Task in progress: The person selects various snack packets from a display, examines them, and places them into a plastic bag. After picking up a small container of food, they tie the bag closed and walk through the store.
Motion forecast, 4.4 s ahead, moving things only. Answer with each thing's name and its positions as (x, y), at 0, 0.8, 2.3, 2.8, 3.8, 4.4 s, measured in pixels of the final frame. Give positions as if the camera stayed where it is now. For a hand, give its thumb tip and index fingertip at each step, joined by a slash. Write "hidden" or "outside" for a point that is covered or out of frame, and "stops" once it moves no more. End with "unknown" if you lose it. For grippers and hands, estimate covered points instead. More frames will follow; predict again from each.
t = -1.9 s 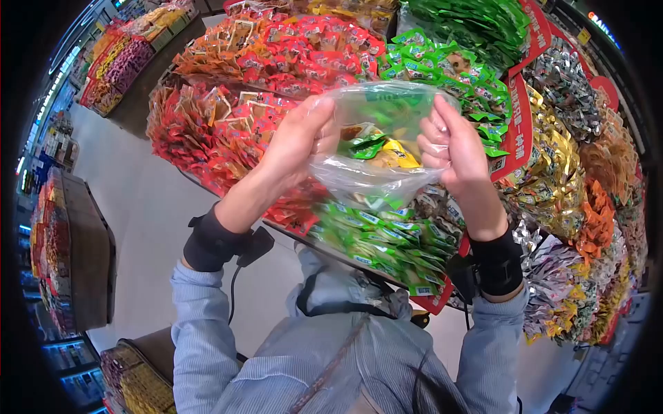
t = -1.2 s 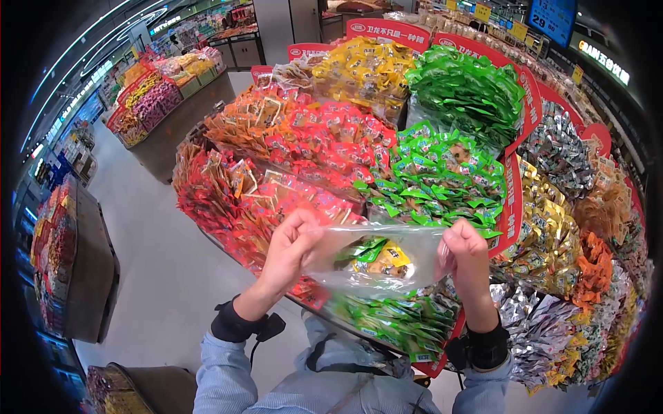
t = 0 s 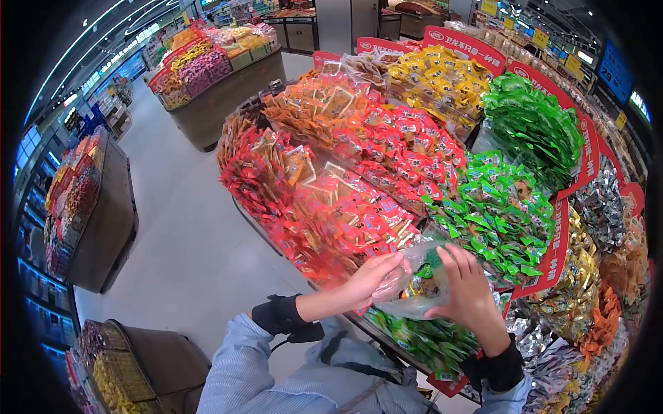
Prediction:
orange snack packet: hidden hidden hidden hidden (292, 219) (310, 232)
left hand: (397, 253)/(406, 268) (372, 251)/(388, 260) (303, 164)/(300, 157) (304, 161)/(308, 156) (275, 213)/(277, 212) (292, 225)/(296, 224)
right hand: (430, 313)/(444, 254) (420, 304)/(426, 268) (326, 278)/(323, 269) (329, 277)/(327, 267) (318, 264)/(315, 253) (324, 238)/(319, 230)

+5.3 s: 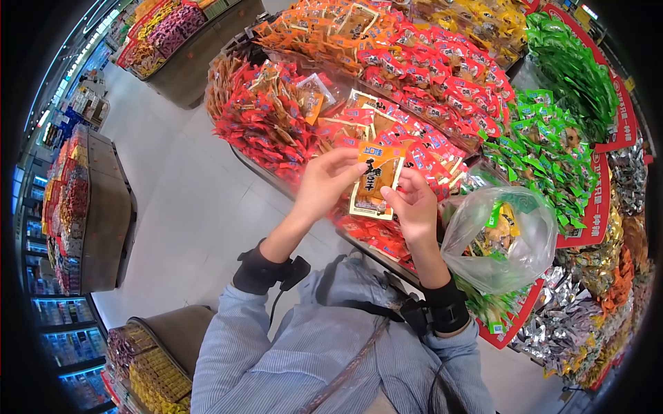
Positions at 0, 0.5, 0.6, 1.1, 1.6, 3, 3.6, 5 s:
left hand: (364, 165)/(366, 155) (364, 165)/(364, 160) (363, 167)/(364, 160) (359, 169)/(362, 162) (367, 180)/(368, 170) (371, 184)/(370, 176) (369, 172)/(367, 157) (358, 172)/(364, 168)
right hand: (385, 189)/(391, 168) (390, 188)/(388, 178) (390, 186)/(388, 181) (390, 187)/(387, 187) (401, 183)/(398, 186) (405, 179)/(404, 182) (403, 181)/(408, 170) (380, 196)/(388, 174)

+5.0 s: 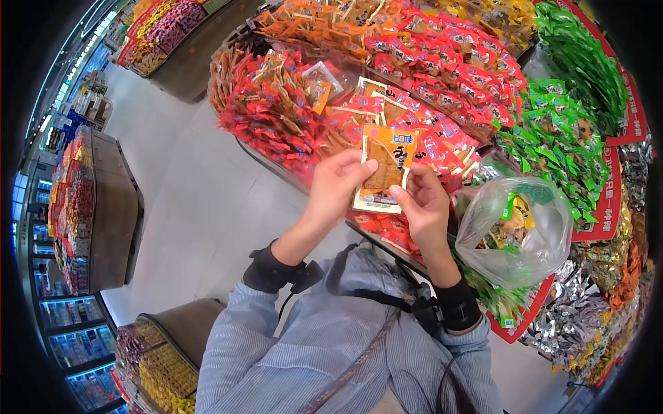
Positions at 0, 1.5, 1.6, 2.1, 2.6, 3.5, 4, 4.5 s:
orange snack packet: (385, 169) (393, 191) (393, 191) (384, 188) (384, 196) (384, 195) (400, 209) (379, 186)
left hand: (370, 163)/(376, 158) (386, 158)/(391, 161) (387, 158)/(390, 161) (377, 155)/(381, 156) (379, 161)/(384, 164) (367, 154)/(382, 160) (377, 196)/(394, 174) (374, 175)/(368, 160)
right hand: (394, 188)/(401, 164) (385, 215)/(382, 200) (385, 215)/(382, 200) (399, 206)/(384, 210) (401, 216)/(384, 228) (397, 223)/(380, 222) (398, 224)/(373, 227) (396, 202)/(396, 188)

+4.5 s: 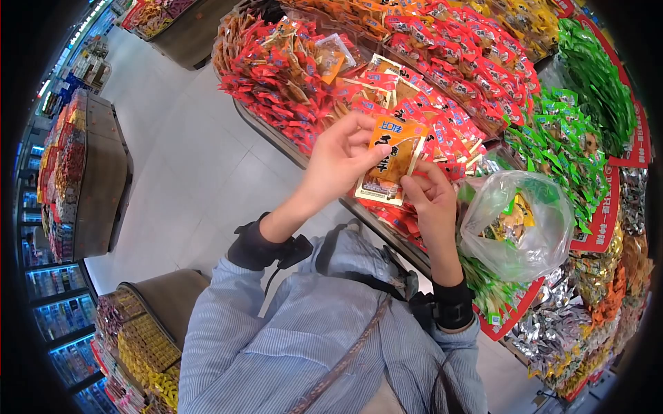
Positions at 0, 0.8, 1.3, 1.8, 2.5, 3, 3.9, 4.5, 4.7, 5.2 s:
clear plastic bag with snacks: (516, 226) (516, 226) (516, 226) (516, 226) (516, 226) (522, 227) (520, 226) (570, 231) (532, 224) (532, 225)
orange snack packet: (391, 159) (398, 171) (396, 172) (398, 171) (459, 112) (564, 245) (532, 226) (570, 234) (531, 227) (519, 221)
left hand: (389, 146)/(383, 131) (399, 177)/(399, 146) (397, 179)/(399, 146) (396, 179)/(399, 148) (451, 132)/(441, 71) (533, 241)/(552, 228) (510, 204)/(507, 161) (585, 180)/(579, 194) (542, 180)/(534, 192) (486, 184)/(483, 183)
right hand: (405, 179)/(406, 165) (403, 183)/(403, 171) (400, 184)/(402, 170) (402, 184)/(402, 169) (591, 247)/(605, 225) (566, 234)/(570, 221) (561, 233)/(559, 220) (613, 232)/(610, 235) (580, 223)/(574, 229) (594, 255)/(589, 246)

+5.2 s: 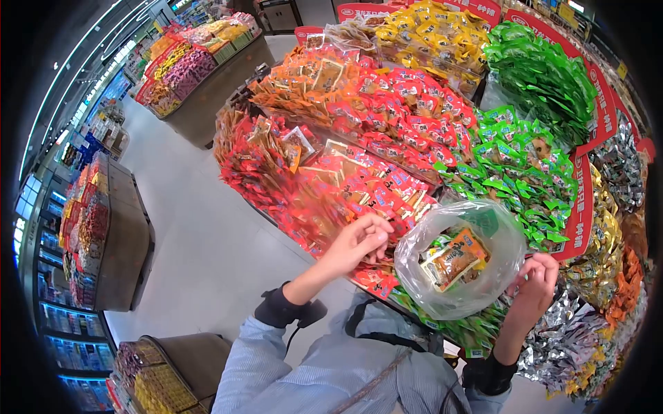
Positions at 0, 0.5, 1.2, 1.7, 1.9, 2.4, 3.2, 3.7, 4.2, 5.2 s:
red snack packet: hidden hidden (342, 103) (322, 122) (320, 203) (328, 225) (337, 216) (339, 208) (302, 194) (314, 144)
left hand: (385, 234)/(390, 233) (344, 216)/(348, 217) (337, 115)/(345, 102) (310, 124)/(306, 124) (306, 181)/(305, 180) (317, 203)/(319, 200) (325, 202)/(322, 202) (328, 196)/(325, 194) (310, 181)/(317, 186) (302, 125)/(305, 126)
right hand: (543, 265)/(536, 257) (445, 354)/(440, 341) (352, 230)/(348, 224) (354, 206)/(354, 201) (336, 213)/(343, 196) (336, 238)/(335, 236) (347, 224)/(340, 230) (350, 218)/(344, 223) (358, 216)/(340, 223) (364, 218)/(349, 224)

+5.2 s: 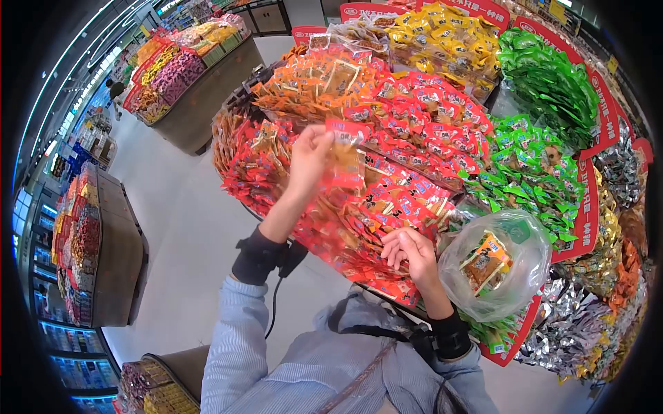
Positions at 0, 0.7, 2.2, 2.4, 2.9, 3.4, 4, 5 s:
red snack packet: (344, 154) (368, 126) (384, 114) (409, 96) (420, 97) (419, 111) (420, 112) hidden
left hand: (331, 134)/(333, 134) (365, 119)/(368, 110) (369, 116)/(370, 103) (399, 94)/(402, 82) (404, 105)/(414, 100) (404, 117)/(410, 119) (410, 117)/(412, 112) (381, 47)/(384, 41)
right hand: (403, 232)/(387, 239) (407, 232)/(392, 236) (393, 233)/(396, 216) (391, 235)/(392, 220) (392, 235)/(390, 222) (391, 238)/(390, 226) (398, 239)/(395, 227) (401, 230)/(403, 215)

